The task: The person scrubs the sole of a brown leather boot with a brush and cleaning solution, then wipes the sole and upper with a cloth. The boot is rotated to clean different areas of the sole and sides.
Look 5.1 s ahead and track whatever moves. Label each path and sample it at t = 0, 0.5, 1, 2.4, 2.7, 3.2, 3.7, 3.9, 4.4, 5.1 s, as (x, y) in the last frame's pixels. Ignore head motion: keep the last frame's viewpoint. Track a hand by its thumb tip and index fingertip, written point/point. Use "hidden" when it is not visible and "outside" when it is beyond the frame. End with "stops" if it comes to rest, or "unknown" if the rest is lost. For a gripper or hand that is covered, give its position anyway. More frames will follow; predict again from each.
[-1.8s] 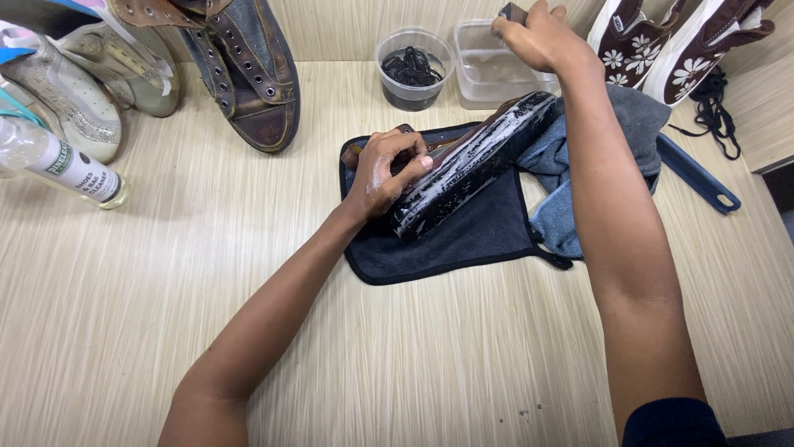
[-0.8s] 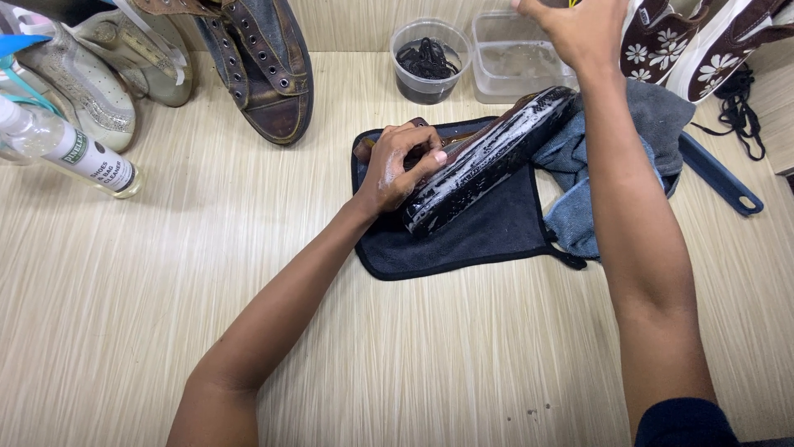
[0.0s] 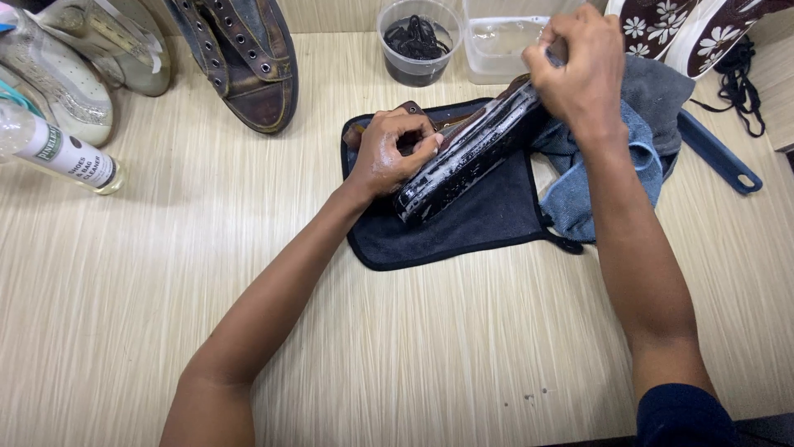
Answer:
brown leather boot with black sole: (469, 149) (468, 150) (458, 155) (468, 143) (468, 148) (460, 156) (472, 166) (469, 174) (466, 171) (470, 158)
wooden scrub brush with pale bristles: (555, 56) (564, 68) (514, 104) (558, 51) (462, 131) (560, 78) (566, 123) (570, 134) (572, 141) (559, 113)
dark navy towel with yellow underside: (449, 209) (449, 209) (449, 209) (449, 209) (449, 209) (447, 214) (426, 228) stops
left hand: (443, 137)/(430, 153) (442, 134)/(428, 151) (441, 134)/(426, 151) (441, 137)/(431, 152) (435, 142)/(434, 151) (415, 200)/(398, 157) (476, 204)/(489, 147) (472, 211)/(493, 154) (466, 210)/(493, 155) (480, 193)/(496, 143)
right hand: (528, 57)/(536, 60) (537, 68)/(547, 71) (501, 98)/(518, 88) (535, 44)/(543, 52) (446, 141)/(458, 128) (553, 58)/(550, 78) (558, 110)/(555, 124) (564, 121)/(559, 130) (572, 134)/(570, 141) (549, 102)/(552, 118)

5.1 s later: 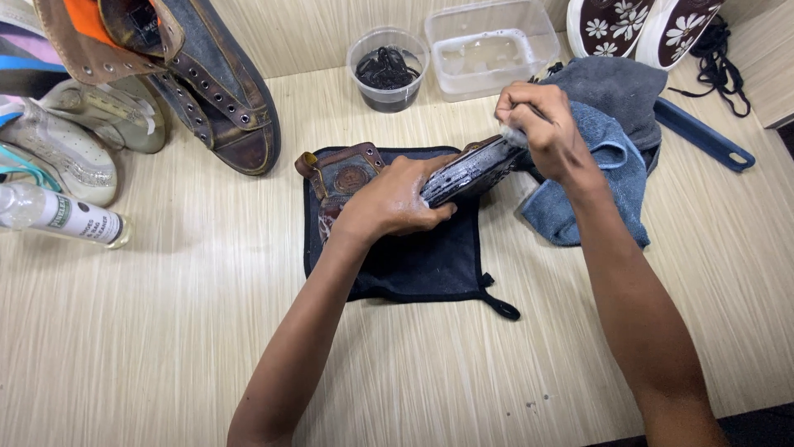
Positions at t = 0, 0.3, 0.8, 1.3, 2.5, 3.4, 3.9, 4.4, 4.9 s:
brown leather boot with black sole: (440, 180) (440, 179) (429, 190) (425, 203) (430, 148) (431, 170) (437, 171) (436, 175) (412, 178)
wooden scrub brush with pale bristles: (519, 128) (515, 137) (504, 188) (525, 184) (434, 220) (551, 168) (461, 187) stops
light blue microfiber cloth: (595, 174) (595, 174) (595, 174) (595, 174) (595, 174) (595, 174) (589, 189) (573, 182) (509, 238)
left hand: (453, 213)/(464, 162) (452, 210)/(464, 168) (450, 164)/(440, 153) (370, 277)/(376, 176) (446, 184)/(395, 125) (373, 178)/(357, 157) (378, 180)/(359, 158) (384, 183)/(364, 159) (403, 199)/(371, 162)
right hand: (507, 119)/(513, 133) (517, 114)/(520, 133) (517, 116)/(526, 135) (515, 111)/(525, 130) (396, 196)/(436, 173) (558, 95)/(550, 98) (571, 124)/(586, 126) (557, 114)/(586, 137) (489, 143)/(473, 140)

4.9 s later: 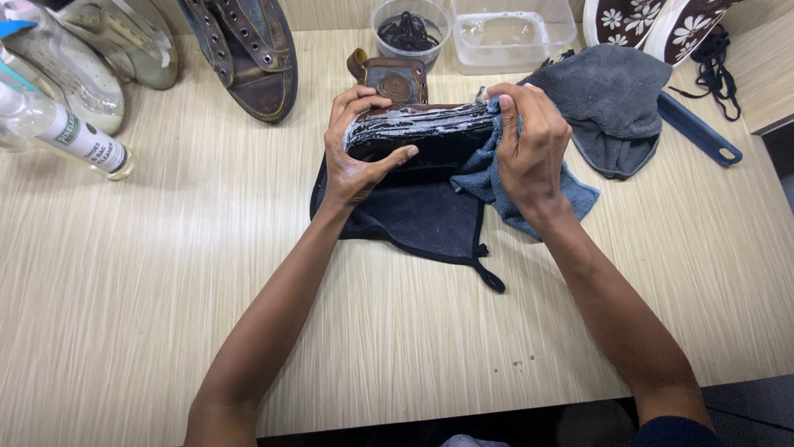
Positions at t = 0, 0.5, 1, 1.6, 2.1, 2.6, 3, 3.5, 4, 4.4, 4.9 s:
brown leather boot with black sole: (428, 128) (428, 129) (433, 130) (442, 133) (426, 136) (476, 142) (437, 136) (473, 141) (440, 139) (473, 142) (468, 141)
light blue microfiber cloth: (521, 180) (516, 166) (519, 166) (638, 128) (527, 128) (419, 136) (498, 143) (417, 151) (523, 148) (572, 182) (570, 176)
left hand: (417, 148)/(390, 108) (415, 153)/(390, 110) (417, 156)/(387, 112) (411, 152)/(390, 114) (416, 156)/(391, 113) (412, 162)/(395, 118) (425, 173)/(399, 121) (406, 131)/(392, 123) (428, 180)/(405, 130) stops
right hand: (508, 96)/(491, 96) (514, 114)/(507, 88) (518, 131)/(515, 112) (744, 100)/(780, 92) (483, 129)/(486, 105) (347, 150)/(344, 132) (500, 133)/(508, 112) (343, 165)/(338, 158) (541, 143)/(543, 128) (589, 156)/(581, 167) (593, 139)/(591, 155)

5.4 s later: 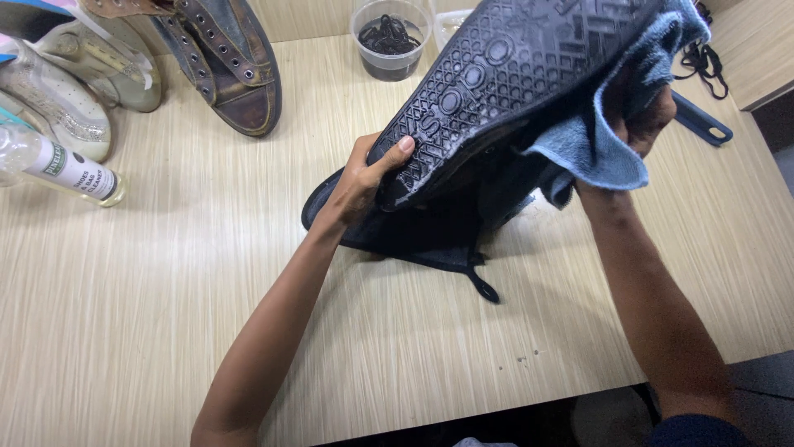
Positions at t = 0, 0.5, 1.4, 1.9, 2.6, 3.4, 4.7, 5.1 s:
brown leather boot with black sole: (502, 93) (430, 127) (434, 165) (412, 162) (488, 129) (494, 140) (500, 146) (446, 156)
light blue microfiber cloth: (608, 124) (502, 170) (486, 188) (475, 171) (452, 161) (431, 198) (442, 207) (483, 202)
dark navy towel with yellow underside: (409, 226) (383, 242) (375, 252) stops
left hand: (411, 138)/(405, 163) (375, 144)/(386, 122) (405, 175)/(403, 129) (398, 203)/(396, 118) (399, 172)/(401, 145) (388, 165)/(376, 162) (394, 166)/(370, 164) (411, 171)/(405, 140)
right hand: (609, 88)/(620, 78) (548, 106)/(542, 104) (495, 123)/(509, 87) (408, 168)/(416, 122) (339, 144)/(341, 138) (360, 128)/(358, 98) (416, 142)/(385, 131) (528, 145)/(488, 130)

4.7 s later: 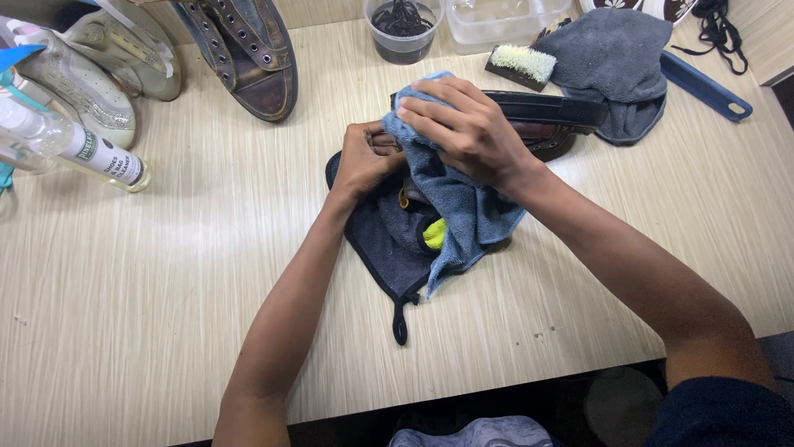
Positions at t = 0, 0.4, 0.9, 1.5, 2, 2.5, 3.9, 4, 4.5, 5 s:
brown leather boot with black sole: (515, 127) (461, 137) (475, 132) (495, 127) (495, 125) (498, 127) (455, 142) (449, 142) (456, 141) (470, 132)
light blue microfiber cloth: (459, 186) (499, 182) (524, 176) (464, 172) (429, 176) (423, 177) (474, 141) (473, 141) (488, 129) (519, 119)
left hand: (410, 149)/(386, 148) (427, 153)/(420, 123) (427, 147)/(421, 121) (408, 150)/(394, 151) (401, 145)/(372, 160) (401, 146)/(377, 157) (431, 154)/(423, 120) (431, 154)/(423, 126) (432, 156)/(422, 117) (431, 153)/(422, 114)
right hand: (433, 123)/(402, 111) (544, 122)/(504, 109) (584, 110)/(584, 90) (394, 128)/(382, 121) (377, 90)/(371, 87) (340, 83)/(373, 78) (399, 82)/(423, 97) (403, 97)/(419, 95) (473, 133)/(430, 76) (546, 116)/(511, 81)

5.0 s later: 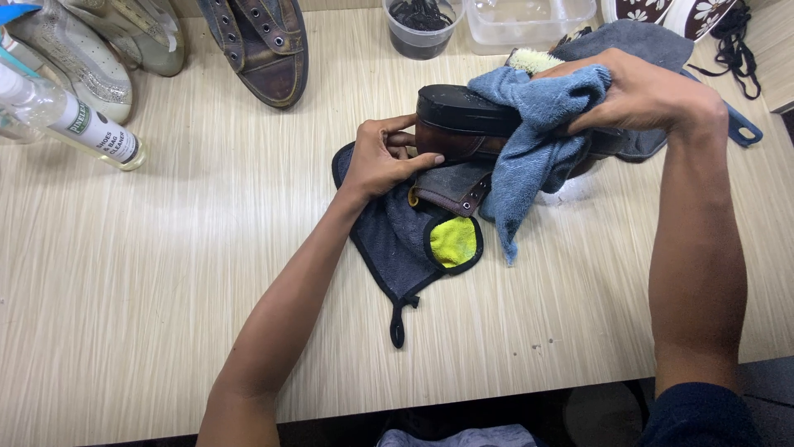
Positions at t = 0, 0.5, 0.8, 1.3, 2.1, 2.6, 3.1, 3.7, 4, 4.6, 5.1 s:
brown leather boot with black sole: (484, 139) (505, 136) (487, 146) (489, 145) (500, 142) (499, 146) (495, 144) (493, 163) (490, 170) (491, 160) (489, 162)
light blue microfiber cloth: (536, 130) (600, 98) (544, 141) (551, 136) (599, 127) (557, 143) (551, 142) (531, 131) (525, 139) (500, 141) (497, 140)
left hand: (442, 158)/(435, 116) (443, 157)/(437, 114) (442, 159)/(436, 115) (441, 161)/(436, 119) (442, 160)/(436, 118) (441, 164)/(437, 119) (440, 162)/(436, 116) (432, 148)/(421, 122) (432, 158)/(423, 146) (441, 156)/(428, 149) (442, 157)/(434, 142)
right hand: (564, 130)/(531, 90) (587, 106)/(596, 34) (483, 148)/(461, 86) (518, 138)/(497, 105) (608, 112)/(613, 96) (488, 116)/(485, 94) (501, 64)/(531, 92) (414, 142)/(403, 97) (385, 136)/(413, 103) (382, 84)/(444, 89) (386, 66)/(445, 83)

